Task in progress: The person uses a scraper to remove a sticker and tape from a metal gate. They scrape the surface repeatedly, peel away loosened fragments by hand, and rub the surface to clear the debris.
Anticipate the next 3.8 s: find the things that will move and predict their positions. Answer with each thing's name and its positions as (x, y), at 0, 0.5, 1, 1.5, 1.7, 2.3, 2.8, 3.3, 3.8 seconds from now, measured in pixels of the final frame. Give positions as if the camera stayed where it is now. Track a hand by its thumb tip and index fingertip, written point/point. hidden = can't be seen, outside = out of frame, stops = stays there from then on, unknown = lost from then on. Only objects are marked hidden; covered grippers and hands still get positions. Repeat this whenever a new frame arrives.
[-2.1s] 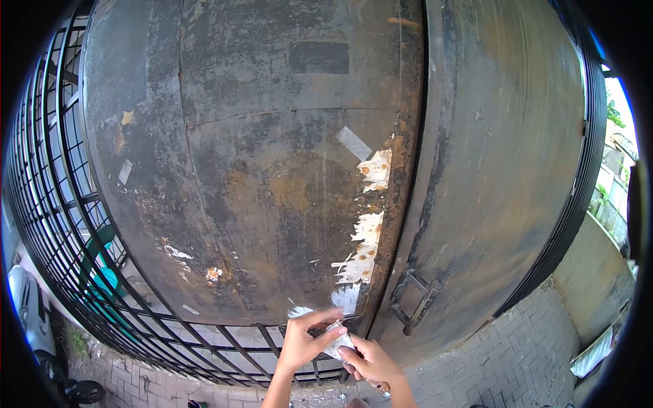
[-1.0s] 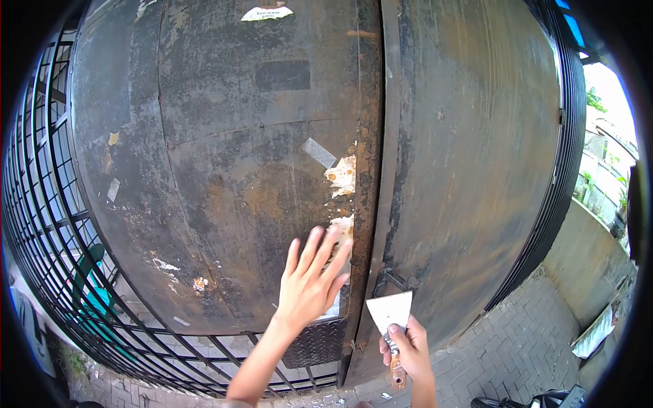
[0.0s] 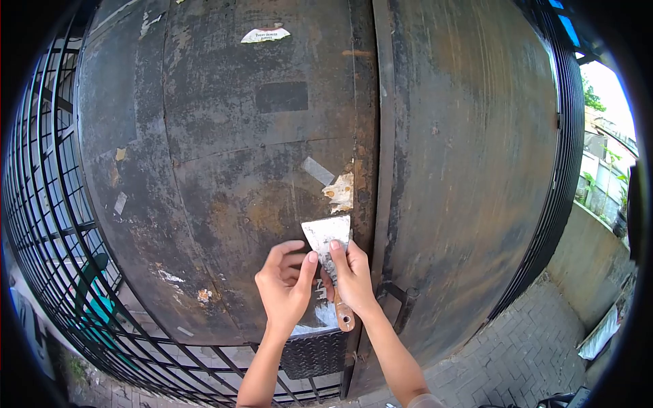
left hand: (312, 253)/(304, 249) (324, 231)/(317, 257) (322, 236)/(320, 255) (323, 235)/(320, 258) (323, 238)/(320, 260) (324, 232)/(318, 254) stops

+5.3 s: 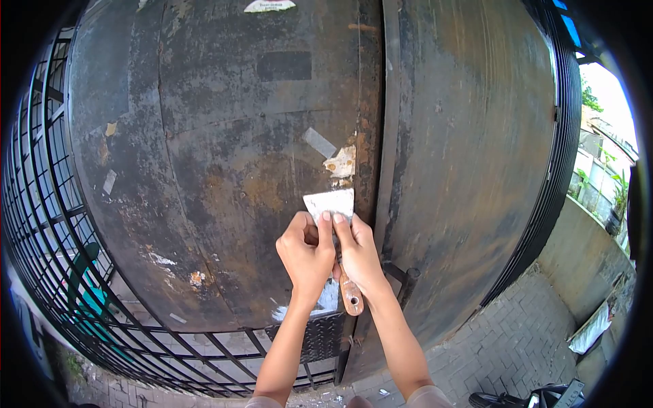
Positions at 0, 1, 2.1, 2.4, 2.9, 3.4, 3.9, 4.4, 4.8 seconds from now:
metal scraper with wooden handle: (338, 244) (338, 239) (321, 239) (321, 238) (332, 231) (338, 231) stops
left hand: (324, 211)/(318, 235) (322, 204)/(316, 229) (307, 205)/(303, 230) (305, 203)/(302, 229) (318, 199)/(310, 223) (324, 198)/(318, 222) (323, 199)/(319, 225) (325, 200)/(319, 225) (321, 195)/(319, 221)
right hand: (338, 212)/(325, 223) (339, 209)/(324, 219) (323, 208)/(311, 223) (321, 205)/(312, 220) (334, 199)/(318, 209) (342, 199)/(326, 213) stops

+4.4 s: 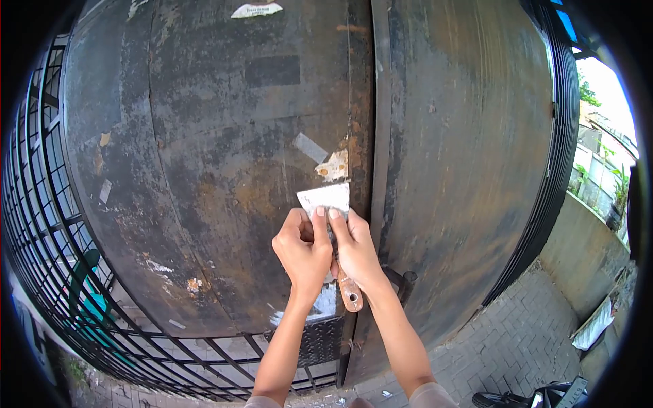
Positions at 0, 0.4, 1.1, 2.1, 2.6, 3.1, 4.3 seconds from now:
metal scraper with wooden handle: (335, 239) (331, 235) (333, 236) (341, 234) (336, 243) (319, 246) (351, 78)
left hand: (317, 206)/(312, 230) (313, 201)/(311, 227) (317, 201)/(311, 226) (322, 199)/(319, 221) (316, 207)/(317, 224) (295, 214)/(299, 226) (324, 90)/(310, 62)
right hand: (334, 206)/(321, 218) (331, 205)/(320, 218) (333, 202)/(320, 215) (342, 193)/(329, 201) (337, 201)/(325, 209) (333, 269)/(334, 256) (393, 15)/(328, 36)

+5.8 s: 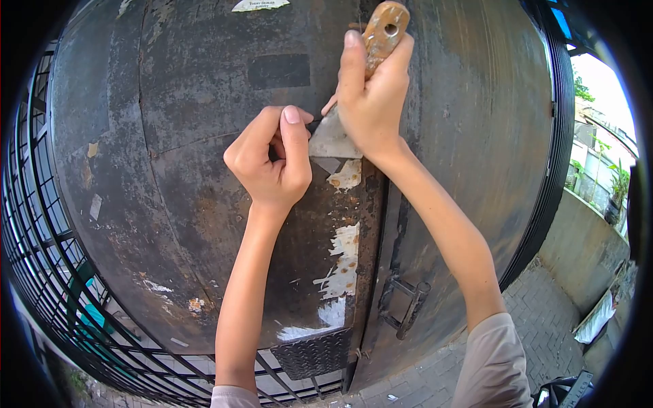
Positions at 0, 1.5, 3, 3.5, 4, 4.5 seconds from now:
metal scraper with wooden handle: (357, 97) (356, 92) (337, 96) (345, 97) (343, 99) (336, 103)
left hand: (290, 108)/(301, 120) (279, 108)/(294, 120) (250, 112)/(280, 115) stops
right hand: (350, 37)/(376, 35) (349, 34)/(373, 39) (321, 42)/(351, 30) (319, 48)/(353, 40) (321, 48)/(355, 41) (309, 52)/(342, 44)

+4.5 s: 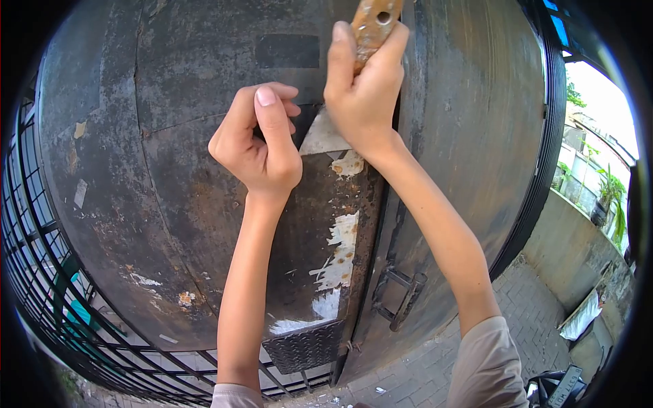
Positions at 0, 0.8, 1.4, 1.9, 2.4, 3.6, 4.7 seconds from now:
metal scraper with wooden handle: (350, 86) (335, 94) (337, 95) (342, 93) (356, 92) (363, 95) (358, 108)
right hand: (327, 31)/(361, 28) (309, 42)/(341, 35) (313, 39)/(345, 30) (326, 38)/(357, 31) (354, 36)/(375, 36) (358, 39)/(379, 36) (344, 52)/(375, 49)

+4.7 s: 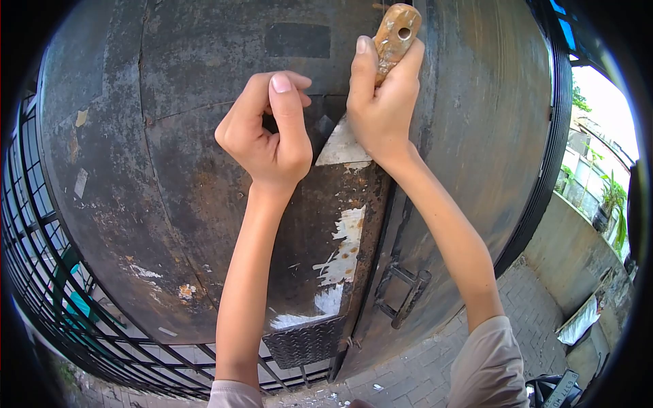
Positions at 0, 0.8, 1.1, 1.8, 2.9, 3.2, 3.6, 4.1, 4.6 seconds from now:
metal scraper with wooden handle: (369, 100) (386, 93) (380, 89) (377, 86) (383, 68) (378, 72) (364, 76) (366, 51) (392, 57)
left hand: (277, 74)/(300, 84) (276, 76)/(299, 84) (274, 74)/(298, 82) (279, 74)/(301, 84) (285, 94)/(306, 102) (282, 97)/(303, 105) (281, 97)/(302, 105) (282, 94)/(303, 105) (287, 97)/(304, 104)
right hand: (357, 42)/(388, 41) (393, 37)/(407, 37) (385, 29)/(403, 29) (374, 29)/(398, 25) (367, 22)/(397, 19) (361, 34)/(388, 27) (343, 35)/(378, 22) (346, 11)/(380, 9) (383, 22)/(415, 12)

